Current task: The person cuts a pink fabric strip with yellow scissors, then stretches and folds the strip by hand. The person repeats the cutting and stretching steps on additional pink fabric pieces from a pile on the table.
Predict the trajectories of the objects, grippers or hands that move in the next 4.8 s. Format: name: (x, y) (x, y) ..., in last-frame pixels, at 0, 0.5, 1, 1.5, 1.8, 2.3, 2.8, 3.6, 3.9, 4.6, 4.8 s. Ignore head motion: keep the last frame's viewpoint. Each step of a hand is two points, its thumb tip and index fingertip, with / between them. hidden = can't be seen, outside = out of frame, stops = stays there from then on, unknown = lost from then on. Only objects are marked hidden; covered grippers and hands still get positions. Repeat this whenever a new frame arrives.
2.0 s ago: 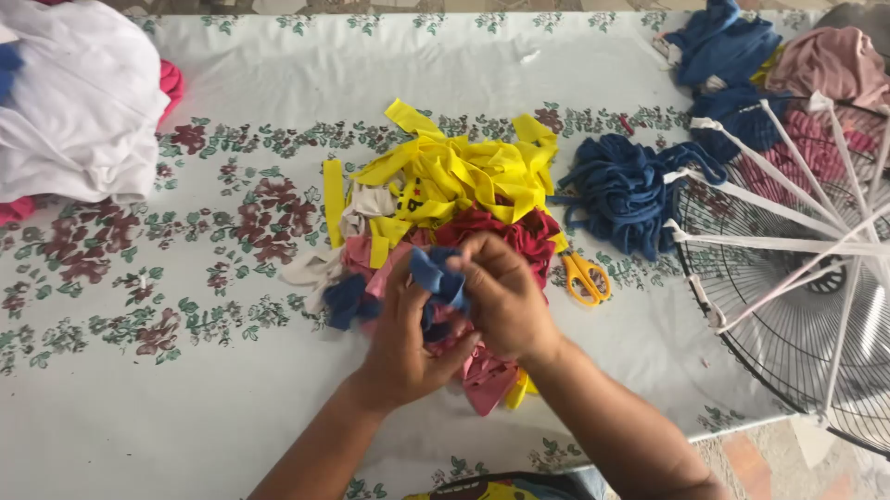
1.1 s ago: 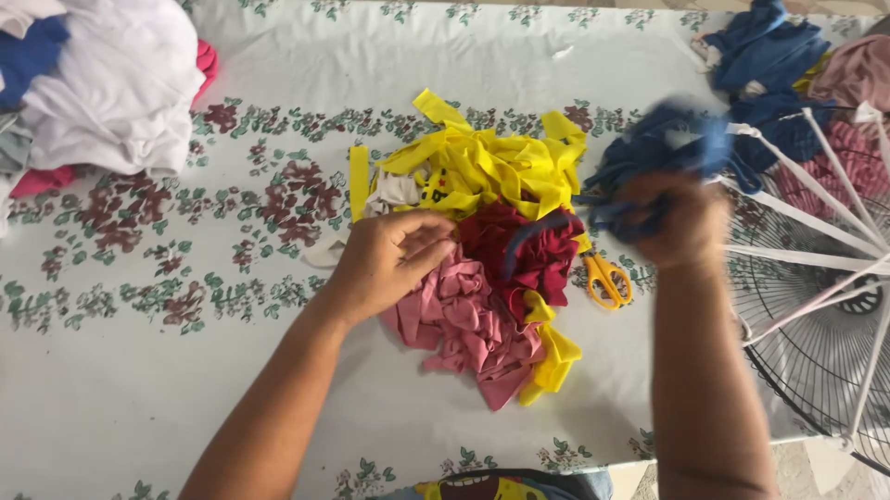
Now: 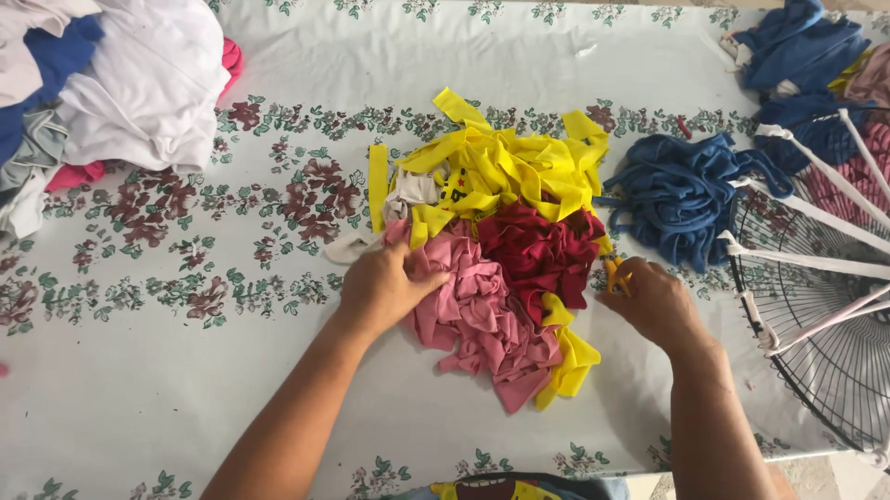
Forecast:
pink fabric strip: (428, 278) (448, 248) (413, 218) (480, 224) (492, 241) (481, 261) (477, 264) (485, 274) (483, 263) (481, 271) (483, 284)
left hand: (448, 276)/(410, 268) (456, 208)/(472, 203) (397, 125)/(418, 121) (509, 233)/(522, 229) (509, 264)/(512, 237) (472, 254)/(474, 262) (467, 265)/(468, 271) (466, 297)/(466, 296) (467, 279)/(469, 277) (480, 290)/(483, 268) (482, 293)/(484, 269)
right hand: (604, 299)/(621, 277) (504, 300)/(504, 270) (470, 329)/(494, 327) (505, 247)/(517, 212) (508, 231)/(504, 223) (509, 251)/(500, 242) (499, 257)/(495, 244) (520, 280)/(507, 275) (516, 275)/(508, 263) (492, 278)/(491, 250) (497, 271)/(497, 245)

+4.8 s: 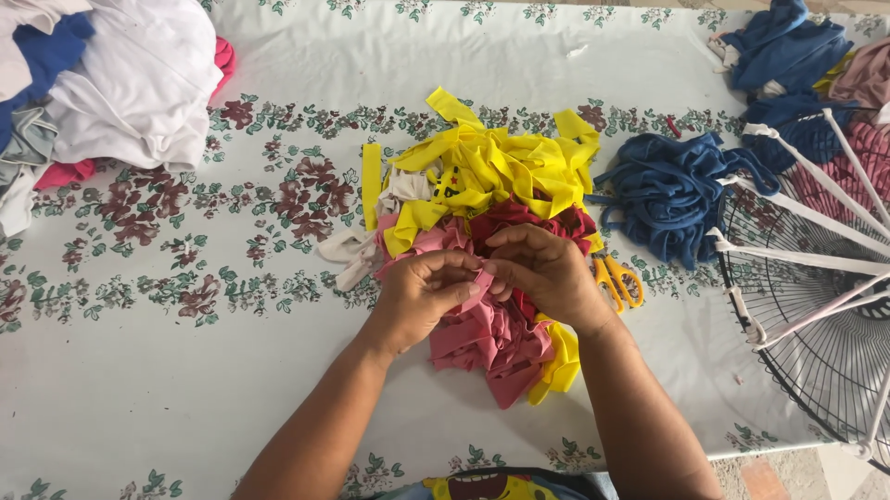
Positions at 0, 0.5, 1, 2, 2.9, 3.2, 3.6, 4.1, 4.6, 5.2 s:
yellow-handled scissors: (612, 274) (606, 271) (603, 270) (468, 315) (473, 307) (470, 304) (519, 265) (519, 279) (520, 275) (524, 260)
pink fabric strip: (480, 282) (474, 278) (456, 264) (428, 249) (441, 243) (437, 241) (455, 253) (478, 268) stops
left hand: (479, 290)/(481, 266) (473, 281)/(470, 271) (456, 255)/(456, 259) (421, 234)/(412, 221) (448, 250)/(426, 236) (446, 249)/(425, 233) (461, 258)/(458, 247) (476, 265)/(474, 256) (473, 266)/(448, 235) (476, 279)/(442, 224)
right hand: (494, 268)/(494, 243) (529, 255)/(530, 238) (598, 287)/(612, 266) (460, 356)/(467, 313) (459, 342)/(465, 312) (458, 341)/(462, 309) (485, 281)/(509, 245) (480, 293)/(501, 262) (483, 290)/(502, 261) (485, 277)/(511, 245)

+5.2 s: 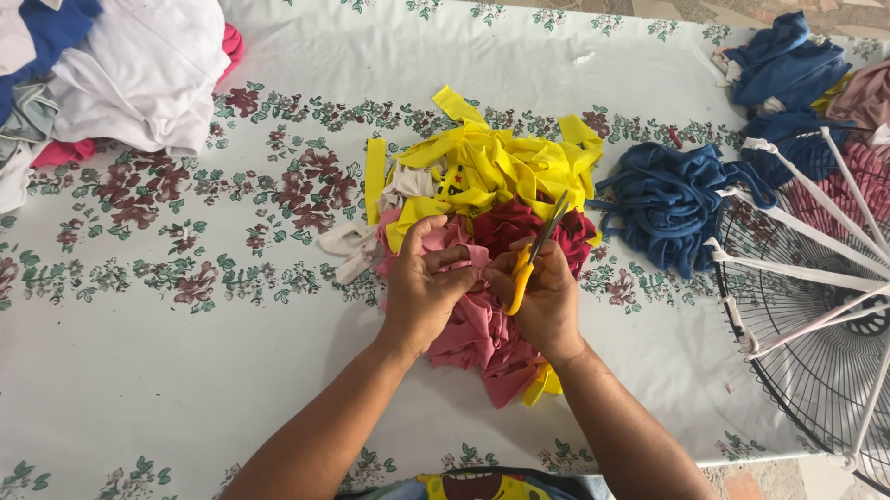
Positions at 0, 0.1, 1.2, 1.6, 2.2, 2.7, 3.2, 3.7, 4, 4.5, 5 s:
yellow-handled scissors: (528, 260) (529, 260) (531, 257) (535, 253) (475, 309) (474, 305) (473, 303) (474, 306) (475, 305) (536, 270) (595, 251)
pink fabric strip: (477, 261) (477, 261) (482, 271) (484, 271) (442, 242) (443, 241) (442, 240) (441, 240) (441, 239) (444, 242) (456, 255)
left hand: (476, 278)/(444, 221) (474, 278)/(445, 221) (486, 278)/(461, 229) (488, 282)/(462, 235) (435, 242)/(405, 208) (452, 253)/(421, 225) (450, 253)/(415, 227) (451, 252)/(425, 228) (452, 253)/(431, 233) (445, 245)/(442, 232) (468, 271)/(459, 247)
right hand: (485, 276)/(512, 245) (486, 276)/(513, 246) (489, 281)/(513, 245) (492, 281)/(512, 246) (458, 344)/(465, 312) (457, 338)/(462, 307) (454, 336)/(464, 318) (456, 331)/(466, 316) (456, 331)/(466, 318) (543, 295)/(546, 258) (604, 255)/(609, 237)

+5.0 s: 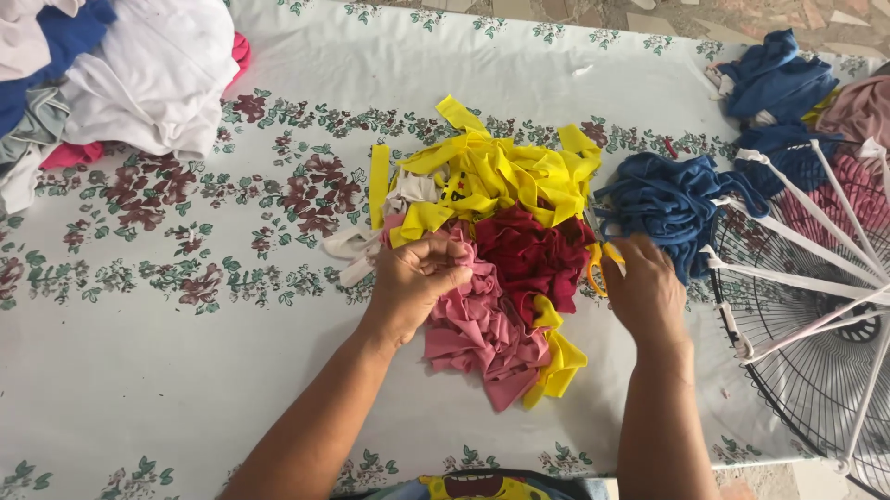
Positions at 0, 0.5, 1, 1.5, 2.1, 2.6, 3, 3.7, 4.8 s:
pink fabric strip: (463, 258) (481, 273) (488, 272) (486, 272) (486, 268) (482, 266) (398, 213) (449, 269) (427, 236)
pink fabric strip: hidden hidden hidden hidden hidden hidden (471, 286) (510, 208) (518, 266)
left hand: (475, 274)/(466, 250) (482, 288)/(485, 262) (487, 282)/(486, 273) (486, 274)/(493, 272) (491, 273)/(489, 275) (484, 265)/(493, 269) (387, 208)/(391, 208) (484, 268)/(472, 258) (425, 229)/(424, 228)
right hand: (606, 261)/(611, 244) (483, 283)/(486, 272) (485, 283)/(488, 276) (493, 285)/(497, 257) (490, 283)/(494, 256) (483, 281)/(487, 269) (479, 288)/(486, 274) (563, 183)/(550, 181) (519, 241)/(523, 235)

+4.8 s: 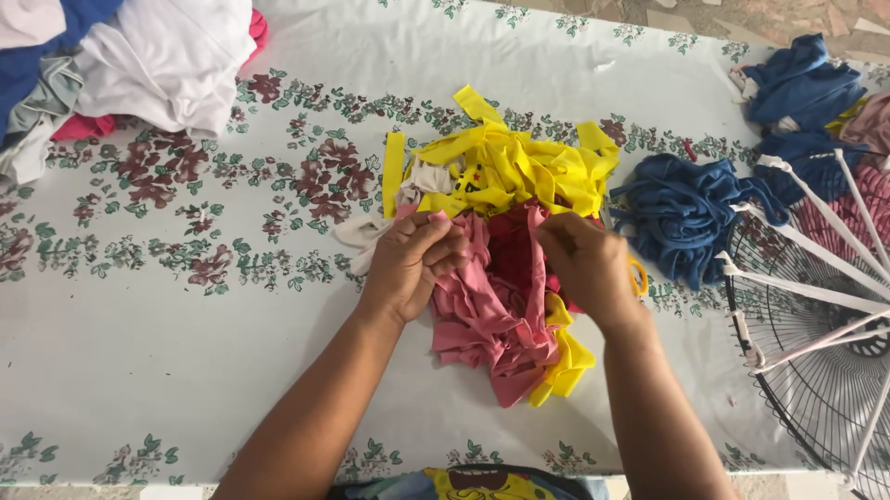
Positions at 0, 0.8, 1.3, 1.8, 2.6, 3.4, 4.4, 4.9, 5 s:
pink fabric strip: (444, 229) (461, 238) (467, 243) (469, 240) (473, 245) (467, 238) (485, 252) stops
pink fabric strip: (535, 264) (486, 263) (493, 267) (492, 254) (486, 263) (482, 264) (501, 256) (500, 267) (497, 271)
left hand: (443, 222)/(441, 220) (484, 250)/(465, 229) (482, 244)/(466, 236) (478, 247)/(467, 240) (483, 250)/(470, 246) (475, 241)/(459, 235) (513, 281)/(489, 249) (494, 276)/(480, 259) (494, 273)/(481, 258)
right hand: (538, 238)/(542, 232) (495, 251)/(498, 222) (497, 248)/(495, 253) (489, 256)/(496, 241) (488, 253)/(497, 252) (500, 260)/(484, 245) (499, 251)/(506, 254) (500, 255)/(514, 233) (502, 253)/(514, 236)

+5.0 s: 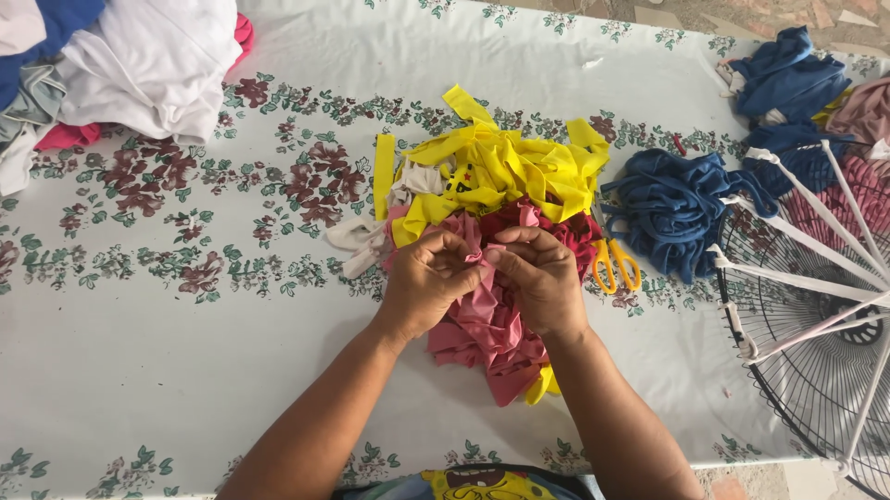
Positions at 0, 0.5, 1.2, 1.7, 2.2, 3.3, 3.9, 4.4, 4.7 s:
left hand: (482, 273)/(469, 258) (503, 283)/(477, 252) (485, 272)/(476, 258) (474, 258)/(465, 249) (474, 254)/(458, 241) (479, 252)/(459, 240) (477, 271)/(467, 248) (478, 259)/(461, 245) (475, 262)/(462, 248)
right hand: (489, 253)/(501, 236) (486, 250)/(498, 247) (490, 246)/(499, 247) (488, 257)/(495, 242) (485, 252)/(478, 243) (484, 267)/(483, 252) (493, 255)/(487, 253) stops

